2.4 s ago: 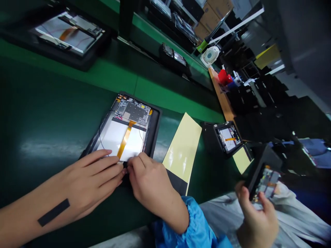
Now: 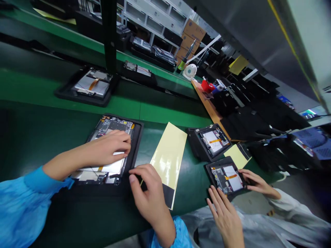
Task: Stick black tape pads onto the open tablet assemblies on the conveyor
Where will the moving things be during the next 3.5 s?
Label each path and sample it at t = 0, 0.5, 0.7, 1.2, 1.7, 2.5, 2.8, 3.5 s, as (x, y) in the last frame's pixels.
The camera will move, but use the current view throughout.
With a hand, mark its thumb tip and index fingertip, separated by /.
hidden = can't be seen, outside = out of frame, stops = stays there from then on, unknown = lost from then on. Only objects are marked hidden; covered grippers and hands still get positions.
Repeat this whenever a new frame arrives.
left hand: (126, 152)/(123, 156) (134, 139)/(128, 142) (132, 137)/(130, 142) (120, 156)/(121, 163) (124, 149)/(126, 159) (126, 143)/(126, 150) stops
right hand: (132, 175)/(126, 175) (108, 200)/(110, 178) (108, 199)/(113, 175) (96, 215)/(108, 182) (98, 210)/(110, 181) (104, 201)/(109, 183) (132, 151)/(129, 155) (126, 155)/(126, 155)

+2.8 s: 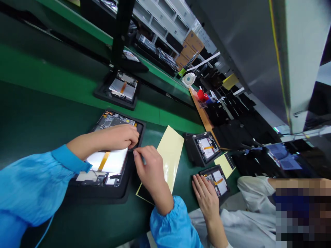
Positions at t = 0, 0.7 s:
right hand: (135, 152)/(130, 156) (127, 155)/(124, 155)

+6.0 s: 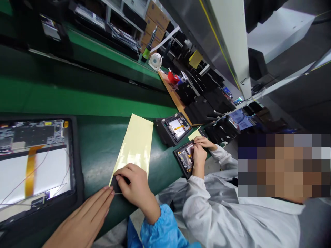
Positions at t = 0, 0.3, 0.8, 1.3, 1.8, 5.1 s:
wide black tape patch: (118, 185) (118, 185) (118, 185) (117, 186) (119, 187) outside
left hand: (100, 221)/(114, 198) (97, 224)/(113, 200) (96, 224)/(114, 200) (101, 215)/(112, 195) (93, 187)/(116, 176) outside/(81, 238)
right hand: (117, 177)/(111, 176) (116, 177)/(111, 174) (116, 177)/(111, 175) (119, 179)/(116, 181) (120, 193)/(121, 189) (89, 176)/(99, 149)

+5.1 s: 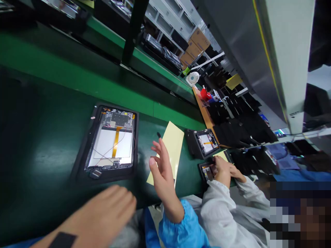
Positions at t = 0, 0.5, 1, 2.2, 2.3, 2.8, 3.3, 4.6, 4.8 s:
wide black tape patch: (63, 240) (31, 222) (56, 206) hidden hidden (39, 191) (40, 188) (47, 209) (51, 209)
black tape strip: (159, 135) (148, 147) (130, 144) (144, 133) (147, 131) (130, 137) (126, 140) hidden hidden
small black speaker with red wires: (116, 163) (116, 163) (123, 162) (135, 154) (135, 153) (130, 160) (127, 162) stops
left hand: (127, 214)/(132, 203) (93, 173)/(93, 172) (121, 158)/(116, 165) (138, 154)/(131, 158) (135, 154)/(128, 159) (105, 166)/(117, 163) (106, 165)/(117, 162) (101, 176)/(117, 168) (107, 180)/(119, 172)
right hand: (148, 159)/(155, 142) (133, 173)/(146, 151) (124, 166)/(128, 146) (136, 156)/(143, 136) (139, 152)/(147, 133) (131, 157)/(129, 138) (129, 161)/(121, 143) (127, 180)/(125, 160) (123, 187)/(124, 161)

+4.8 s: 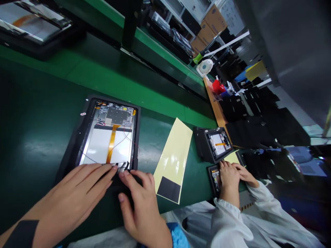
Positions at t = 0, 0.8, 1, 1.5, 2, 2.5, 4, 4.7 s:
wide black tape patch: (22, 235) hidden hidden hidden hidden (50, 179) hidden (40, 189)
left hand: (99, 191)/(116, 179) (94, 206)/(120, 185) unknown
right hand: (119, 200)/(120, 170) (124, 194)/(119, 182) (124, 195)/(115, 181) (134, 194)/(120, 168) (136, 194)/(123, 168) (134, 191)/(121, 170) (106, 217)/(116, 177) (112, 198)/(122, 167)

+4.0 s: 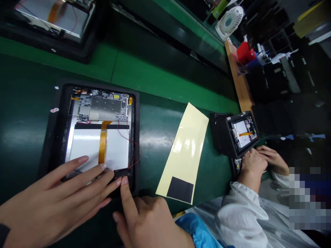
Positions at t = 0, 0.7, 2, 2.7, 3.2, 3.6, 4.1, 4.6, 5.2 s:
wide black tape patch: hidden outside (5, 243) hidden hidden outside (48, 169) (69, 167) (64, 148)
black tape strip: hidden hidden hidden hidden hidden (171, 208) (156, 142) (163, 143) (145, 152)
right hand: (111, 222)/(119, 178) (114, 206)/(124, 167) (122, 193)/(127, 165) unknown

